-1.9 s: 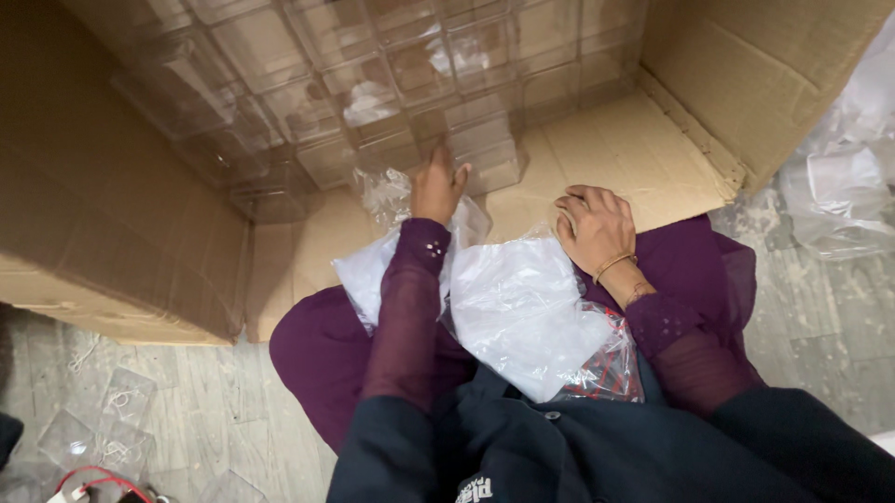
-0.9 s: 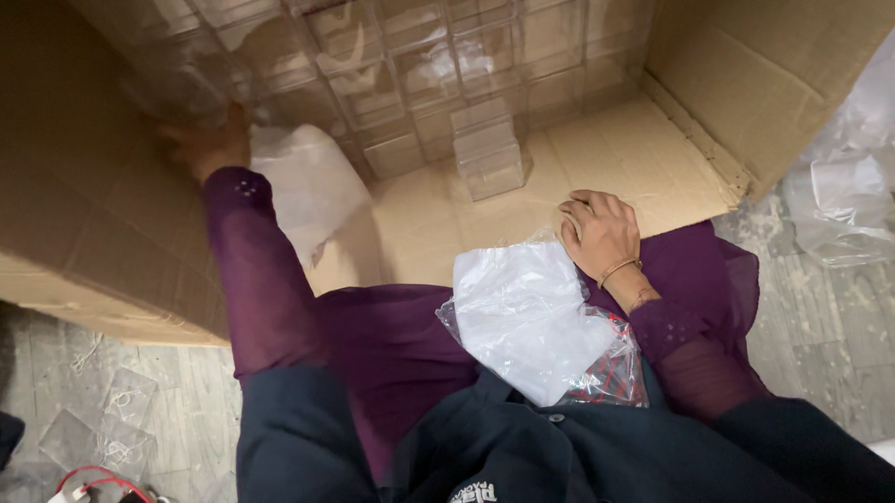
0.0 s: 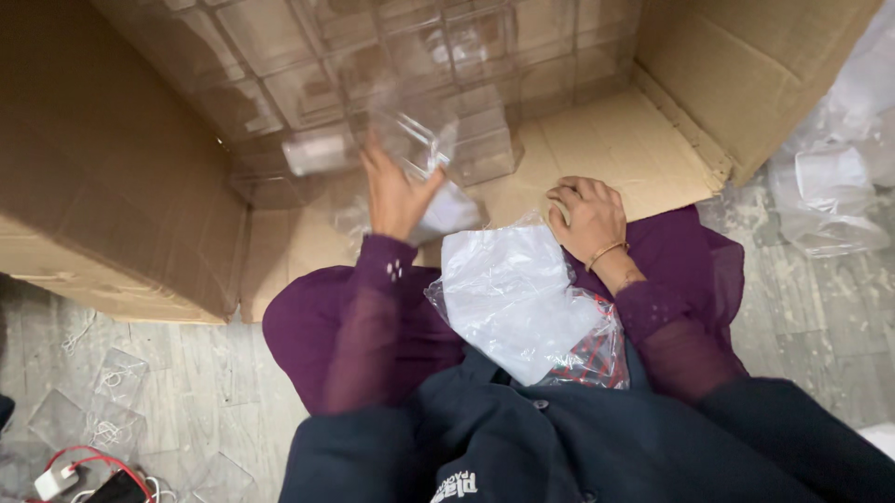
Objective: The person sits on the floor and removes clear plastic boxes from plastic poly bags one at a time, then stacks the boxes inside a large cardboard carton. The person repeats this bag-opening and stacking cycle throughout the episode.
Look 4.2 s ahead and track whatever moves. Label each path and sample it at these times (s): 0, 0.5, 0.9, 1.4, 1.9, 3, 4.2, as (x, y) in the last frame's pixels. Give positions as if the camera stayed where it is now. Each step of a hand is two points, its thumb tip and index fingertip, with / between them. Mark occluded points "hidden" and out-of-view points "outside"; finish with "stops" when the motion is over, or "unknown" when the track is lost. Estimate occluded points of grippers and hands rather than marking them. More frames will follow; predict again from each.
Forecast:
bundle of poly bags: (442, 210) (410, 237) (401, 237) (387, 283) (261, 273) (288, 254) (427, 279)
clear plastic box: (417, 137) (478, 220) (477, 221) (491, 201) (491, 177) stops
clear plastic box: (319, 151) (319, 151) (319, 151) (319, 151) (319, 151) (371, 190) (383, 209)
left hand: (442, 167)/(371, 121) (482, 271)/(456, 191) (480, 273)/(453, 187) (402, 275)/(382, 184) (338, 173)/(324, 182) (390, 185)/(355, 188) (447, 235)/(394, 152)
right hand: (554, 208)/(553, 197) (506, 263)/(498, 173) (503, 265)/(493, 178) (504, 204)/(519, 162) (507, 185)/(514, 143) (508, 181)/(520, 146) (450, 205)/(450, 153)

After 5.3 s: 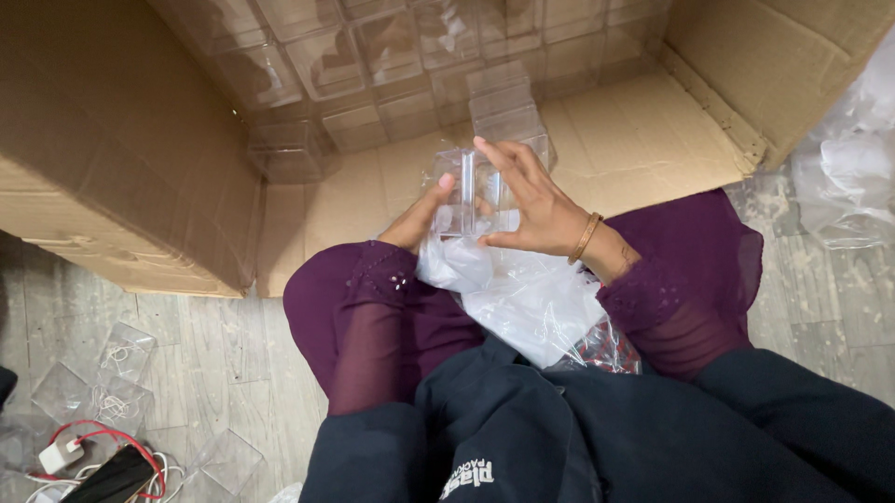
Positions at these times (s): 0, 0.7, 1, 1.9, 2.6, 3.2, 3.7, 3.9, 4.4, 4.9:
bundle of poly bags: (453, 261) (360, 207) (344, 207) (458, 252) (465, 497) (507, 354) (507, 347) (506, 346) (502, 358) (501, 337)
clear plastic box: (470, 193) (552, 168) (550, 173) (542, 174) stops
clear plastic box: (289, 149) (292, 142) (293, 149) (480, 179) (555, 201) (555, 201) (555, 201) (555, 201) (555, 201) (542, 209)
clear poly bag: hidden hidden hidden hidden hidden (544, 313) (544, 305) (546, 306) (549, 307) (559, 269)
left hand: (444, 176)/(477, 190) (321, 150)/(288, 136) (294, 156)/(261, 112) (488, 210)/(459, 167) (520, 377)/(531, 342) (515, 217)/(518, 196) (533, 232)/(529, 229) (537, 224)/(538, 238) (516, 220)/(521, 236) (494, 196)/(485, 185)
right hand: (483, 248)/(480, 140) (523, 202)/(582, 125) (549, 194)/(576, 138) (597, 164)/(633, 125) (636, 167)/(648, 132) (540, 252)/(542, 240) (559, 244)/(560, 238) (561, 234)/(557, 230) (558, 237)/(551, 244) (597, 185)/(573, 172)

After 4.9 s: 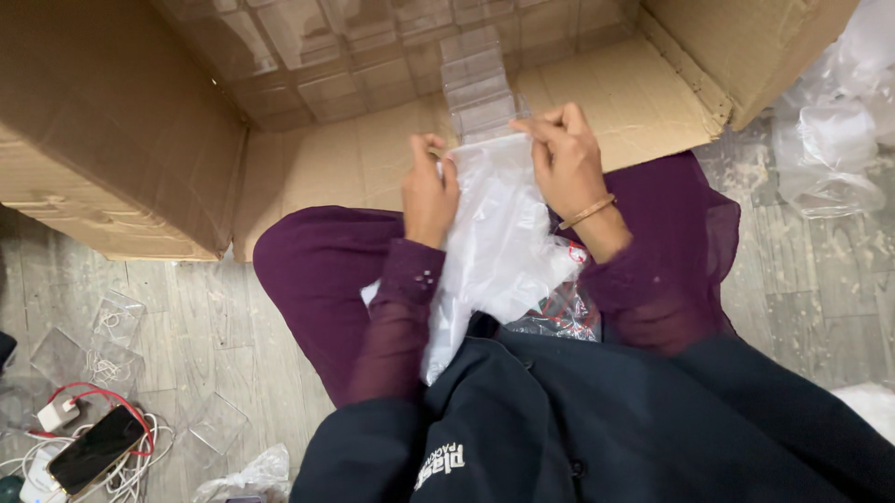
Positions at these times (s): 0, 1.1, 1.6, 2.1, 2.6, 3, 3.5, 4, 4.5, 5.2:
bundle of poly bags: (454, 293) (471, 288) (474, 276) (482, 260) (474, 270) (468, 269) (451, 287) (470, 265) (510, 275) (505, 256)
clear plastic box: (497, 132) (497, 132) (497, 132) (497, 132) (497, 132) (497, 132) (497, 132) (539, 142) (576, 151) (545, 108)
clear plastic box: (492, 165) (557, 277) (843, 139) hidden hidden hidden hidden hidden hidden hidden
clear poly bag: (496, 217) (556, 256) (841, 125) (842, 144) stops
clear poly bag: hidden hidden hidden (523, 217) (512, 219) (511, 219) (497, 229) (510, 178) (565, 120) (521, 110)
left hand: (447, 153)/(438, 141) (546, 154)/(545, 153) (521, 177)/(530, 167) (516, 140)/(527, 141) (513, 156)/(503, 172) (501, 153)/(497, 167) (460, 144)/(468, 169) (455, 136)/(446, 130) (526, 161)/(531, 150) (518, 163)/(515, 161)
right hand: (541, 137)/(516, 123) (577, 221)/(543, 221) (889, 163)/(874, 158) (535, 176)/(536, 159) (537, 163)/(534, 159) (531, 156)/(526, 157) (535, 171)/(521, 184) (537, 108)/(524, 96) (616, 132)/(608, 125) (594, 131)/(585, 94)

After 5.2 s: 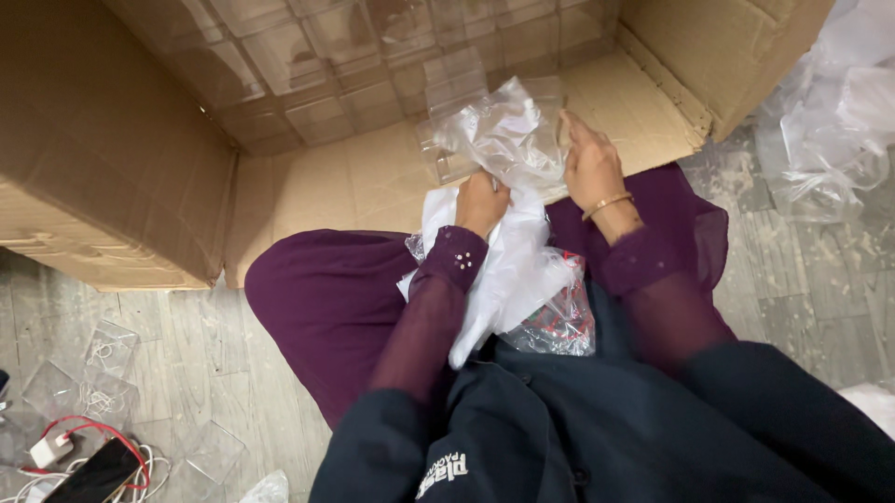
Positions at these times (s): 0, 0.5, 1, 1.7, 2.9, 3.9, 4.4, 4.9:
bundle of poly bags: (496, 272) (445, 262) (500, 284) (516, 297) (503, 270) (473, 250) (511, 281) (511, 295)
clear plastic box: (454, 147) (436, 125) (560, 171) (612, 278) hidden hidden hidden hidden
clear plastic box: (529, 126) (524, 84) stops
clear plastic box: (459, 98) (459, 98) (459, 98) (459, 98) (459, 98) (463, 121) (569, 219) (574, 275)
clear poly bag: (503, 133) (408, 85) (544, 157) (612, 260) (840, 123) hidden hidden hidden
clear poly bag: hidden hidden hidden hidden (527, 222) (478, 164) (565, 229) (566, 268)
left hand: (505, 181)/(502, 178) (408, 150)/(382, 120) (509, 172)/(509, 161) (574, 155)/(562, 152) (526, 162)/(530, 162) (427, 118)/(426, 122) (534, 177)/(542, 175) (598, 159)/(605, 155)
right hand: (577, 149)/(566, 114) (495, 116)/(484, 107) (622, 156)/(610, 142) (626, 217)/(581, 229) (547, 176)/(545, 171) (501, 95)/(478, 70) (617, 176)/(612, 169) (606, 223)/(575, 229)

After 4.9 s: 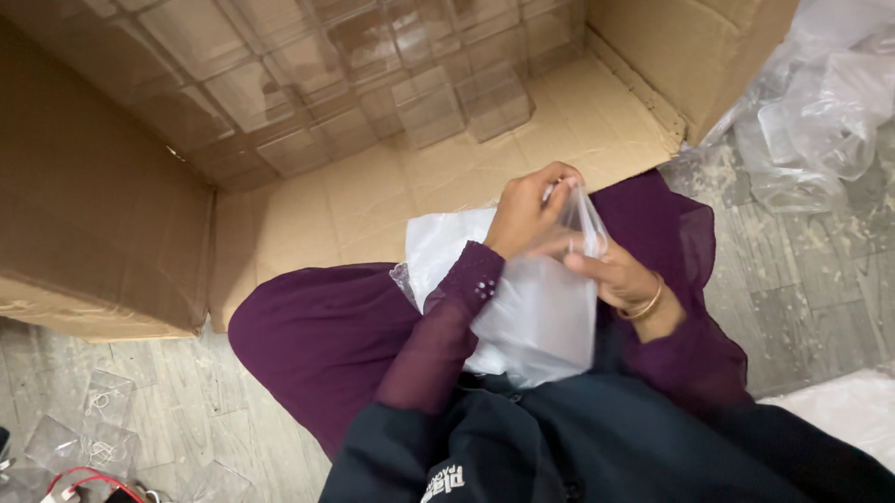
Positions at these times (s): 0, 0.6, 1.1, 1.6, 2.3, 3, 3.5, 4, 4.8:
bundle of poly bags: (492, 328) (510, 302) (498, 296) (460, 257) (472, 294) (524, 317) (587, 314) (594, 317) (592, 332)
clear plastic box: (494, 102) (494, 102) (494, 102) (494, 102) (612, 173) (671, 231) (702, 246) (732, 248) (732, 248)
clear plastic box: (545, 319) (698, 186) hidden hidden hidden hidden hidden hidden hidden
clear plastic box: (427, 106) (427, 106) (427, 106) (431, 104) (540, 185) (623, 247) (680, 261) hidden hidden
clear poly bag: (545, 296) (698, 182) hidden hidden hidden hidden hidden hidden hidden
clear poly bag: hidden hidden hidden hidden hidden hidden hidden (693, 307) (729, 328)
left hand: (567, 184)/(574, 178) (530, 191)/(536, 188) (500, 189)/(508, 181) (420, 128)/(393, 74) (508, 187)/(490, 162) (574, 191)/(565, 187) (622, 175)/(643, 191) (654, 227)/(662, 211) (677, 214)/(663, 245)
right hand: (581, 248)/(551, 255) (724, 166)/(726, 179) (800, 60)/(781, 81) (587, 103)/(590, 97) (603, 219)/(609, 155) (705, 239)/(671, 229) (701, 248)/(716, 193) (667, 239)/(669, 232) (711, 238)/(698, 245)

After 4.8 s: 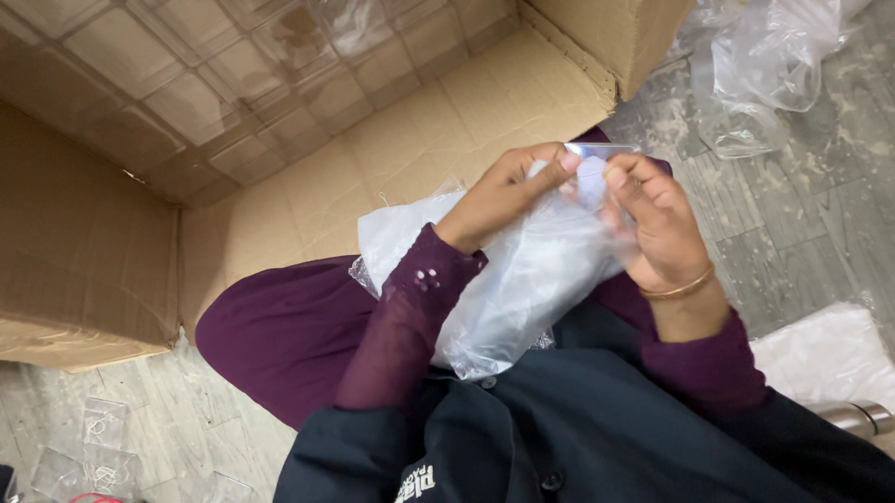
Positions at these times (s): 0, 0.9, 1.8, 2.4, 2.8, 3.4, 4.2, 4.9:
bundle of poly bags: (510, 291) (500, 300) (525, 284) (517, 267) (527, 266) (508, 280) (500, 294) (492, 298)
clear plastic box: (601, 175) (601, 175) (618, 280) hidden hidden hidden hidden hidden
clear plastic box: hidden hidden hidden (608, 208) (608, 208) (593, 209) (579, 210) (560, 283)
clear poly bag: (559, 251) (587, 233) (624, 255) (743, 34) stops
clear poly bag: hidden hidden hidden hidden (552, 217) (544, 238) (566, 245) (552, 270)
left hand: (572, 161)/(569, 195) (545, 158)/(551, 155) (589, 141)/(585, 131) (542, 178)/(551, 176) (564, 163)/(550, 172) (556, 165)/(552, 190) (527, 170)/(530, 165) (547, 164)/(546, 165)
right hand: (619, 183)/(610, 192) (665, 172)/(643, 172) (657, 203)/(630, 193) (788, 15)/(781, 14) (586, 182)/(577, 168) (580, 171)/(571, 172) (626, 178)/(617, 164) (578, 217)/(554, 221)

